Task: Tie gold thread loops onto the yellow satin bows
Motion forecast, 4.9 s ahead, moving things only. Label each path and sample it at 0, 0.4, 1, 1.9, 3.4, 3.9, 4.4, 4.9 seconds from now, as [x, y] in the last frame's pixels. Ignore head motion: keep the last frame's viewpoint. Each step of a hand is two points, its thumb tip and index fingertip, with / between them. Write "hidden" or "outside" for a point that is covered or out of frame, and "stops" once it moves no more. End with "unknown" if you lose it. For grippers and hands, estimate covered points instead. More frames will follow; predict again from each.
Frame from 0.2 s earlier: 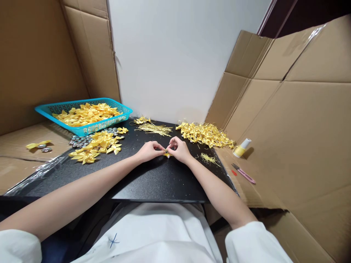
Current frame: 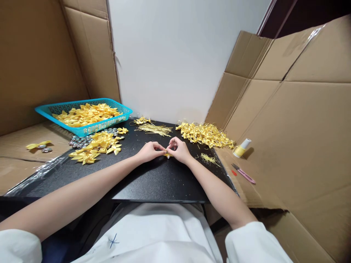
right hand: [168, 150]/[170, 146] [169, 149]/[171, 144] [169, 149]/[170, 146] [168, 151]/[168, 147] [166, 151]/[169, 146] [168, 151]/[168, 147] [170, 148]/[170, 146] [166, 151]/[165, 152]

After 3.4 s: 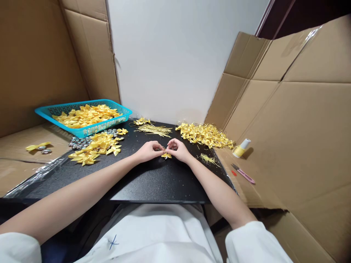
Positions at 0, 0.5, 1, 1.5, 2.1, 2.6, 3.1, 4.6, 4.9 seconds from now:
yellow satin bow with bell: [166, 156] [164, 152] [161, 153] [162, 156] [162, 148] [155, 141] [156, 140] [161, 147] [161, 156]
gold thread: [166, 150] [165, 147] [166, 147] [165, 150] [168, 148] [167, 143] [170, 140] [165, 143] [167, 147]
left hand: [165, 152]/[164, 154] [163, 147]/[163, 150] [163, 147]/[163, 150] [166, 151]/[164, 151] [162, 150]/[162, 150] [155, 143]/[156, 143] [154, 142]/[155, 144] [163, 137]/[164, 136] [168, 150]/[167, 154]
right hand: [166, 151]/[169, 146] [168, 152]/[168, 148] [169, 149]/[169, 147] [165, 152]/[165, 153] [170, 143]/[170, 146] [177, 139]/[181, 144] [179, 137]/[185, 142] [165, 150]/[169, 154] [167, 144]/[167, 149]

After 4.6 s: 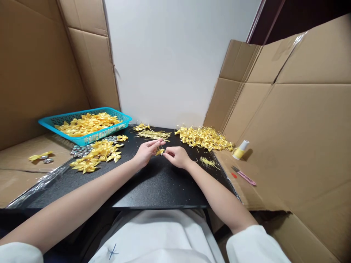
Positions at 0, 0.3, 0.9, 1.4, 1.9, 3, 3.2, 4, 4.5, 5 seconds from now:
yellow satin bow with bell: [160, 152] [161, 161] [158, 163] [158, 160] [159, 160] [159, 158] [159, 158] [161, 160] [165, 161] [165, 161]
gold thread: [164, 148] [166, 151] [168, 152] [164, 148] [165, 151] [164, 152] [164, 152] [166, 154] [163, 155] [166, 155]
left hand: [162, 142]/[164, 141] [168, 155]/[167, 159] [161, 157]/[159, 158] [162, 152]/[160, 156] [162, 152]/[160, 156] [162, 152]/[163, 157] [161, 152]/[162, 157] [163, 154]/[165, 157] [161, 150]/[162, 151] [166, 154]/[165, 156]
right hand: [164, 154]/[169, 158] [166, 149]/[167, 154] [172, 152]/[174, 152] [166, 147]/[166, 146] [165, 150]/[168, 148] [163, 152]/[167, 154] [163, 152]/[166, 154] [167, 150]/[170, 150] [166, 154]/[169, 153] [166, 153]/[169, 153]

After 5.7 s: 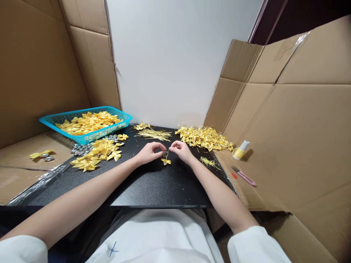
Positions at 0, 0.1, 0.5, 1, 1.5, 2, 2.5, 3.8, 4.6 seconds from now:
gold thread: [167, 154] [167, 154] [169, 152] [171, 152] [169, 151] [171, 148] [172, 148] [166, 155] [166, 156]
left hand: [165, 153]/[166, 152] [166, 154]/[165, 152] [167, 157]/[165, 159] [162, 157]/[164, 163] [169, 154]/[169, 153] [171, 155]/[169, 154] [170, 155]/[169, 154] [166, 157]/[165, 154] [167, 158]/[165, 160]
right hand: [169, 148]/[171, 149] [168, 149]/[171, 149] [171, 147]/[174, 148] [174, 145]/[177, 147] [171, 145]/[174, 147] [172, 144]/[175, 146] [175, 144]/[177, 145] [167, 156]/[167, 154] [168, 155]/[167, 154]

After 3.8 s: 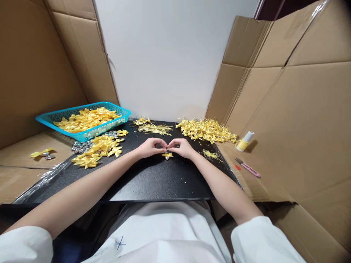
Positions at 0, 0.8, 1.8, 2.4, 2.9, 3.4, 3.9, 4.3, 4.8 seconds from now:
left hand: [167, 151]/[166, 149] [168, 152]/[167, 154] [170, 153]/[167, 155] [168, 153]/[167, 156] stops
right hand: [168, 150]/[168, 149] [169, 149]/[168, 149] [171, 146]/[171, 147] [171, 147]/[171, 147] [171, 146]/[172, 146] [172, 145]/[173, 146] [172, 144]/[173, 146] [175, 140]/[177, 142] [177, 138]/[180, 140]

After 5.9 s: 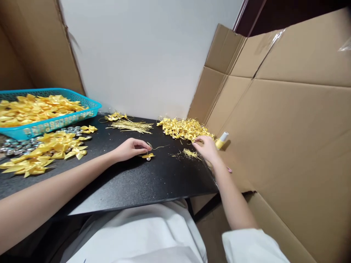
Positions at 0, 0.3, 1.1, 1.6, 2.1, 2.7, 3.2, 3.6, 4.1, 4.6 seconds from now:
pink thread snips: [229, 170] [219, 162] [155, 145] [149, 146] [146, 147] [150, 150] [151, 151] [152, 149] [150, 149] [149, 149]
left hand: [150, 152]/[150, 152] [147, 151]/[151, 152] [146, 152]/[153, 151] [148, 152]/[155, 149] [152, 148]/[151, 147] [151, 148]/[151, 146] [149, 146]/[152, 143] stops
right hand: [193, 144]/[193, 143] [220, 162]/[222, 165] [154, 153]/[158, 154] [150, 152]/[154, 155] [148, 153]/[151, 155] [156, 154]/[160, 154] [156, 153]/[160, 153] [157, 149]/[161, 151] [154, 150]/[158, 151] [153, 149]/[157, 151]

